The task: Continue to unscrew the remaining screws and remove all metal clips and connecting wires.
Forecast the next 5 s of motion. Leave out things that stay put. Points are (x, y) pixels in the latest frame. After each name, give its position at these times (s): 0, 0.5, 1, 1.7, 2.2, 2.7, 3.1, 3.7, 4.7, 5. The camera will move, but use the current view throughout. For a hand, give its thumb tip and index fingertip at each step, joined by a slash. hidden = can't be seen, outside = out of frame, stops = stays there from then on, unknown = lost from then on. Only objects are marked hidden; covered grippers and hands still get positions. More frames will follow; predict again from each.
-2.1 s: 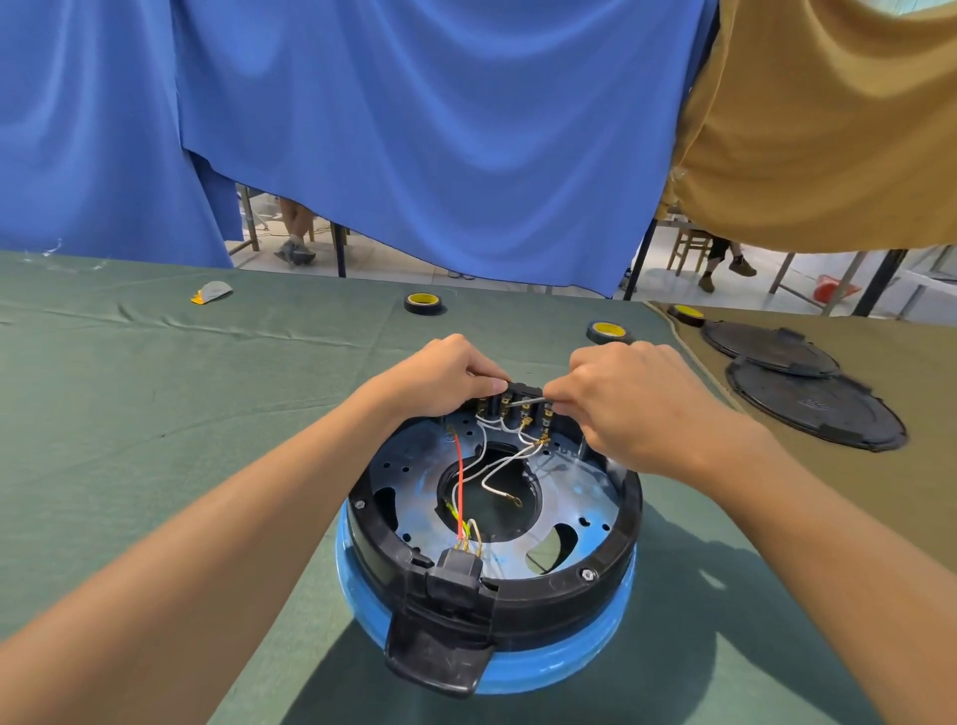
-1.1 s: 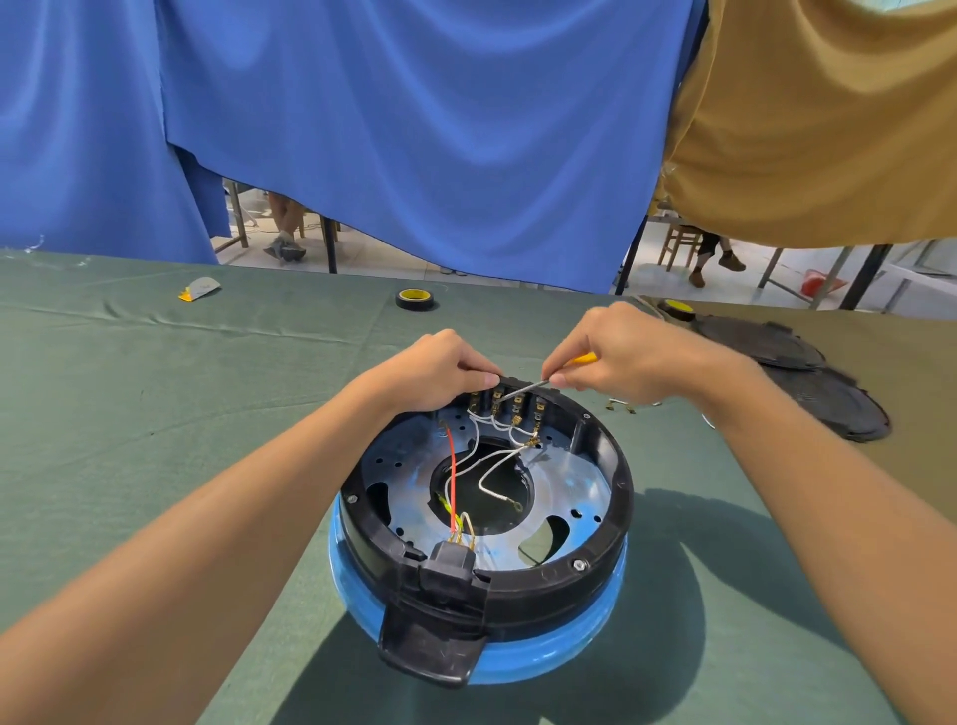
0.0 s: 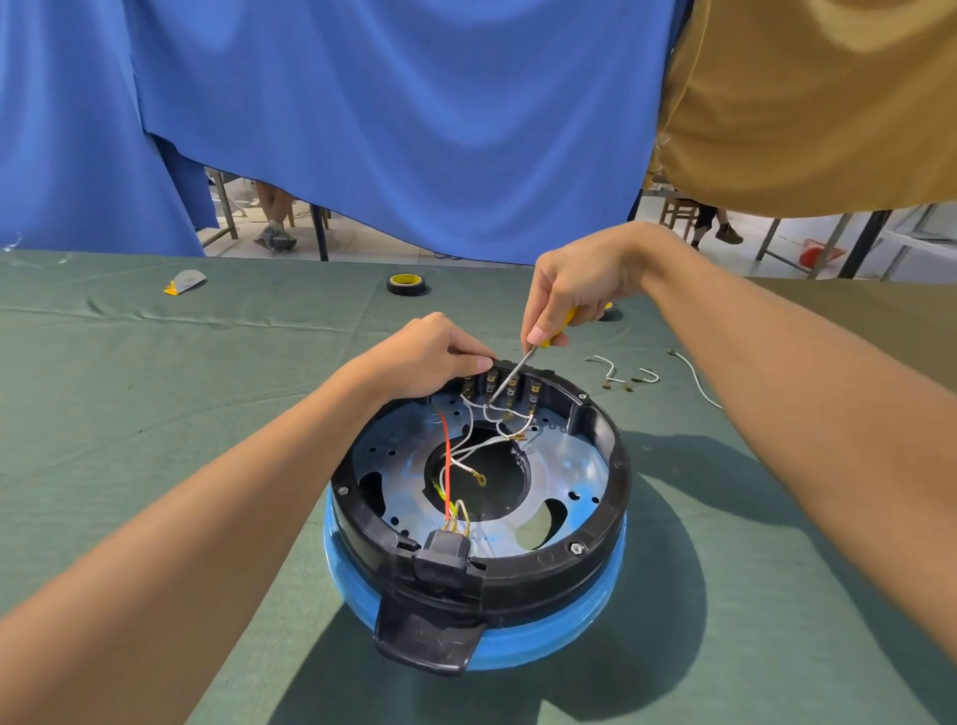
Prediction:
yellow-handled screwdriver: (537, 347) (551, 367) (531, 381) (504, 365) (504, 338) (518, 354) (509, 342) (523, 358) (528, 331) (605, 349)
white wire with chained brass terminals: (498, 438) (498, 438) (498, 438) (498, 438) (498, 438) (498, 438) (498, 438) (498, 438) (498, 438) (531, 473)
left hand: (487, 361)/(498, 357) (477, 348)/(466, 295) (452, 361)/(466, 355) (455, 359)/(474, 359) (453, 360)/(471, 353) (454, 358)/(472, 356) (455, 360)/(473, 355) (453, 359)/(471, 354) (456, 354)/(471, 348) (491, 375)/(455, 386)
right hand: (533, 345)/(534, 357) (545, 367)/(533, 373) (533, 380)/(512, 378) (518, 359)/(505, 376) (516, 327)/(507, 342) (532, 347)/(520, 359) (520, 336)/(514, 351) (525, 354)/(510, 362) (540, 326)/(531, 347) (611, 357)/(601, 357)

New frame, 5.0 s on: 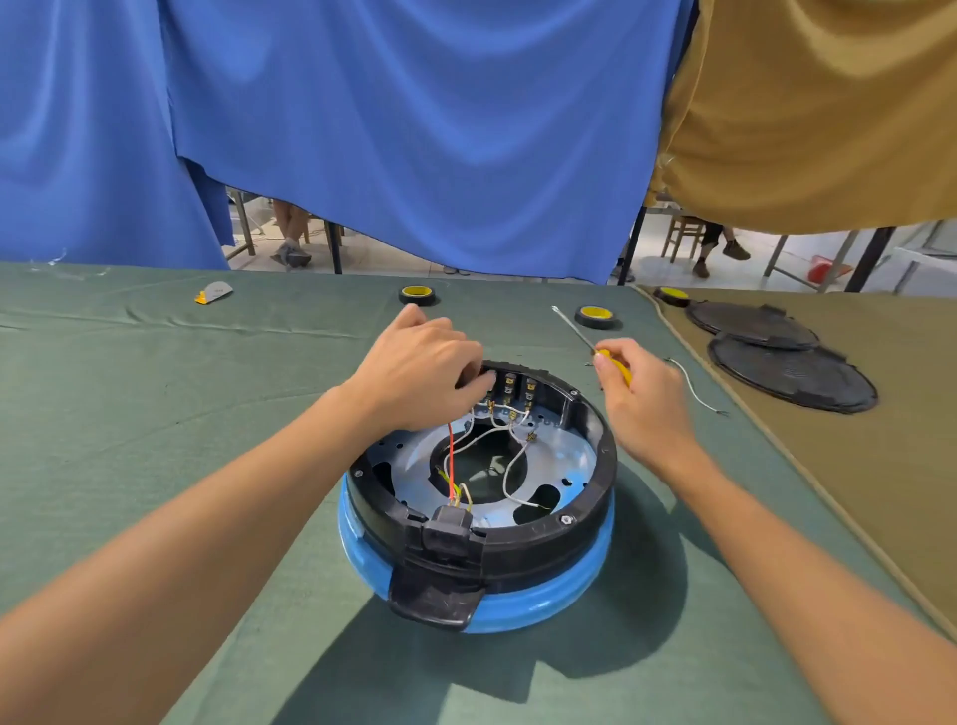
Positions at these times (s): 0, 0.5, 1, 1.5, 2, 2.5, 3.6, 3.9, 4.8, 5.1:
yellow-handled screwdriver: (597, 350) (634, 374) (655, 359) (678, 337) (715, 351) (696, 378) (662, 411) (667, 413) (578, 402) (569, 392)
white wire with chained brass terminals: (522, 444) (540, 431) (607, 397) (658, 354) (691, 375) (674, 405) (682, 423) stops
left hand: (492, 371)/(459, 381) (502, 370)/(473, 382) (558, 341)/(523, 344) (586, 304)/(543, 327) (640, 328)/(615, 347) (589, 352)/(530, 370) (501, 367)/(503, 372) (501, 364)/(503, 367) (509, 368)/(515, 371) (527, 364)/(525, 382)
right hand: (601, 357)/(594, 357) (640, 382)/(628, 386) (636, 365)/(639, 364) (636, 342)/(637, 351) (681, 361)/(678, 367) (688, 393)/(688, 407) (640, 417)/(680, 439) (682, 432)/(694, 445) (570, 400)/(567, 405) (559, 387)/(557, 391)

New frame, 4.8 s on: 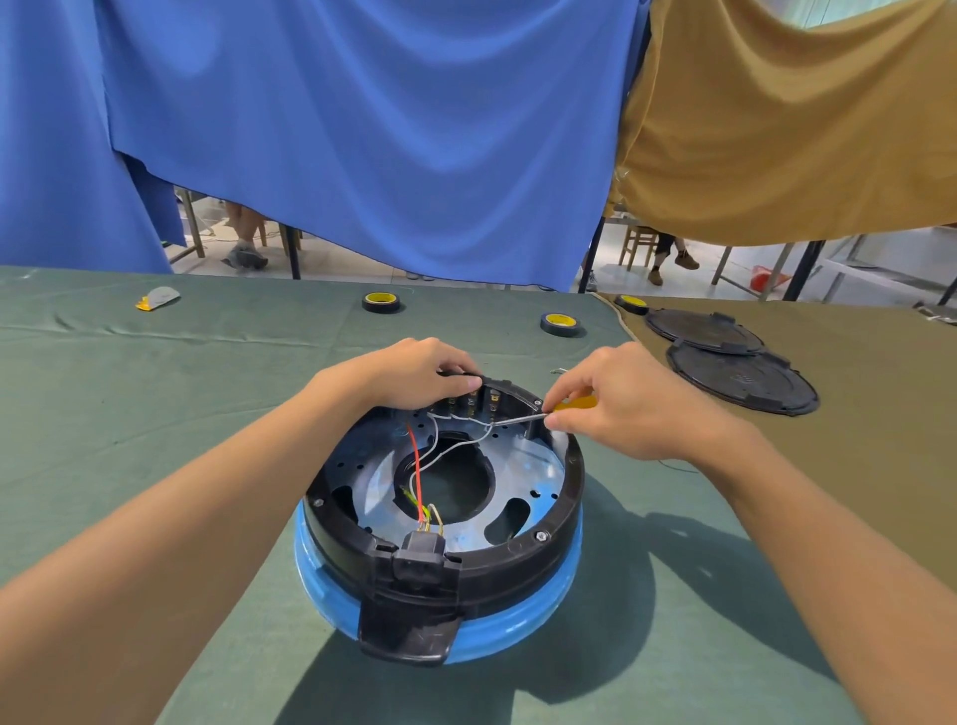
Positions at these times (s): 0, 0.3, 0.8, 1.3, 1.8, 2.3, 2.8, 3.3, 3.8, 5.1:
yellow-handled screwdriver: (549, 413) (539, 403) (534, 404) (521, 384) (537, 391) (522, 378) (537, 391) (530, 394) (535, 389) (512, 420)
left hand: (479, 379)/(485, 381) (497, 374)/(495, 392) (499, 378)/(505, 388) stops
right hand: (541, 412)/(538, 416) (530, 398)/(527, 401) (530, 404)/(532, 414) (520, 376)/(515, 379) (532, 392)/(527, 396) (519, 372)/(519, 376) (531, 389)/(526, 397) (534, 382)/(536, 392) (533, 378)/(536, 391) (517, 407)/(512, 420)

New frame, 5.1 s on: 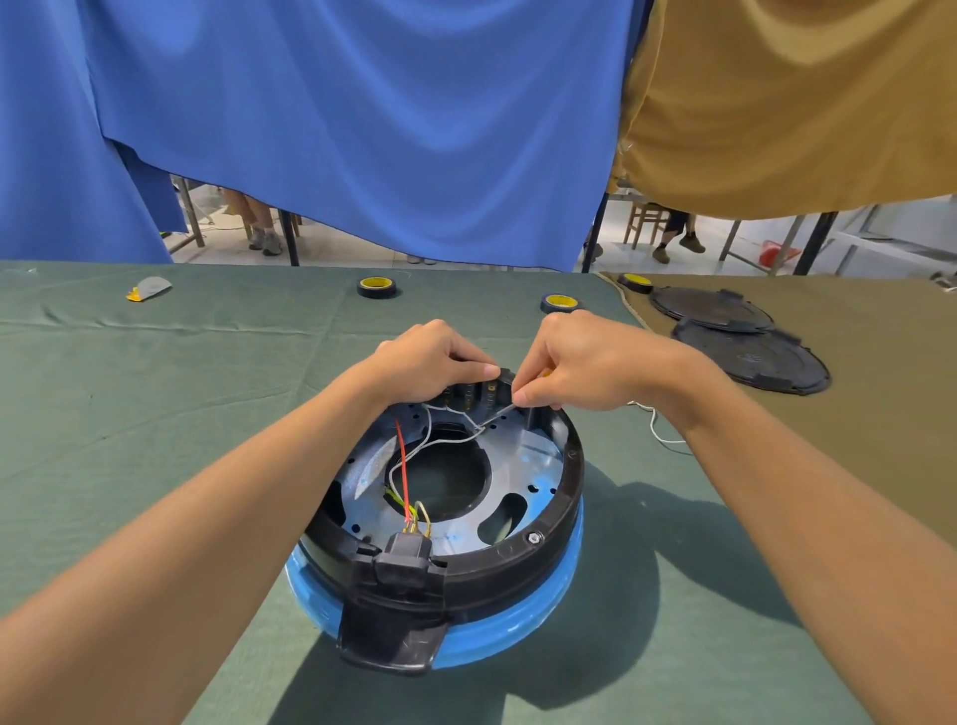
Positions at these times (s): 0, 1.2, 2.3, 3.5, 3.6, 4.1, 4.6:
yellow-handled screwdriver: (508, 407) (511, 390) (514, 388) (491, 375) (489, 371) (488, 365) (489, 374)
left hand: (499, 363)/(505, 368) (499, 364)/(505, 368) (498, 366)/(503, 373) (441, 361)/(456, 363) stops
right hand: (513, 393)/(508, 407) (514, 376)/(507, 384) (514, 380)/(505, 391) (482, 371)/(479, 375) (485, 368)/(480, 374) (482, 362)/(478, 370) (481, 371)/(477, 380)

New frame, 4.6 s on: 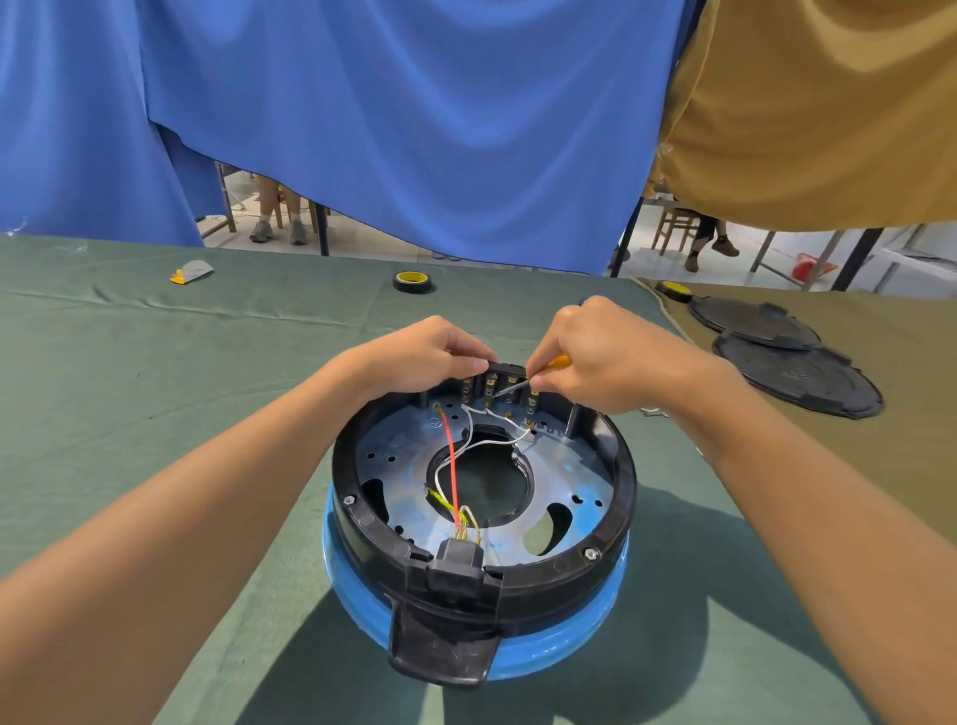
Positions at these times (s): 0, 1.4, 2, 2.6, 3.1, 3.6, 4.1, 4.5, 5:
yellow-handled screwdriver: (535, 378) (546, 388) (537, 400) (528, 397) (520, 394) (508, 374) (528, 377) (542, 401) (563, 411)
left hand: (483, 362)/(499, 367) (509, 363)/(524, 365) (508, 363)/(525, 367) (507, 364)/(526, 367) (484, 361)/(498, 354) (474, 365)/(487, 360) stops
right hand: (528, 375)/(522, 383) (543, 382)/(532, 387) (532, 395)/(526, 409) (498, 420)/(524, 435) (516, 389)/(523, 402) (509, 368)/(503, 375) (525, 370)/(518, 377) (535, 393)/(526, 401) (558, 405)/(550, 410)

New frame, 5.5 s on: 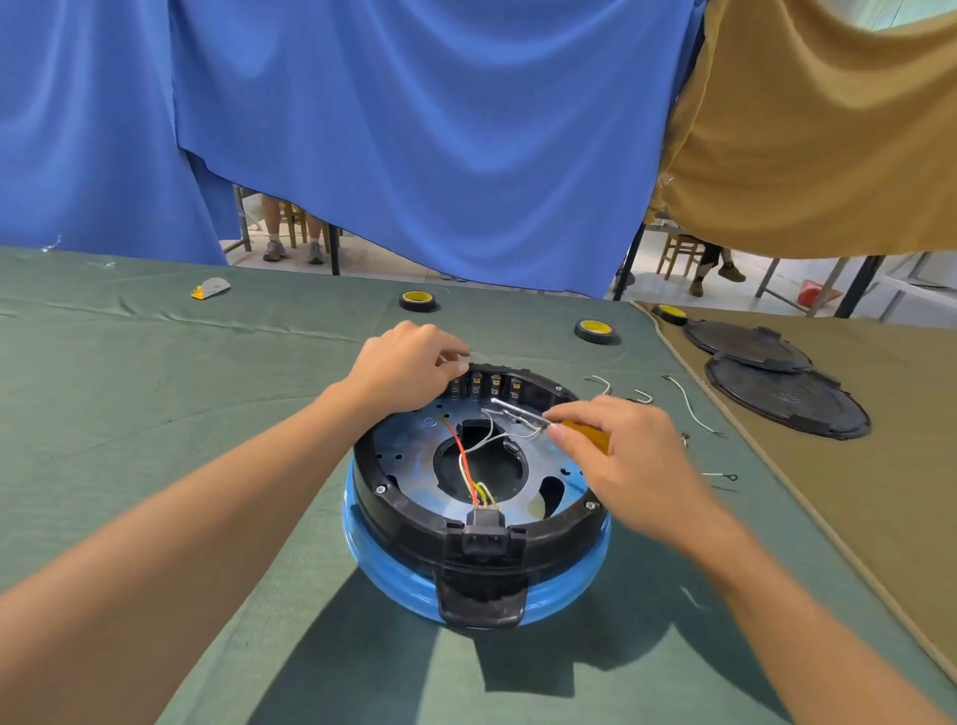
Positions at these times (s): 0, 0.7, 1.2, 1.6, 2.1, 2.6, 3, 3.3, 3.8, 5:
black and blue round cooker base: (478, 493) (468, 451) (491, 410) stops
yellow-handled screwdriver: (556, 425) (559, 382) (539, 383) (521, 390) (496, 387) (475, 394) (472, 395) (474, 395) (463, 398) (442, 395)
left hand: (463, 354)/(469, 348) (421, 425)/(369, 408) (438, 388)/(391, 368) (417, 366)/(424, 339) (416, 366)/(408, 335) (413, 365)/(443, 362) (414, 363)/(446, 362) (414, 364)/(446, 364) (413, 363)/(447, 361) (427, 363)/(433, 388)
right hand: (553, 424)/(541, 415) (566, 384)/(563, 399) (539, 382)/(530, 380) (519, 382)/(508, 392) (489, 384)/(483, 383) (473, 387)/(480, 404) (469, 386)/(479, 407) (472, 384)/(478, 407) (455, 392)/(474, 417) (447, 394)/(452, 420)

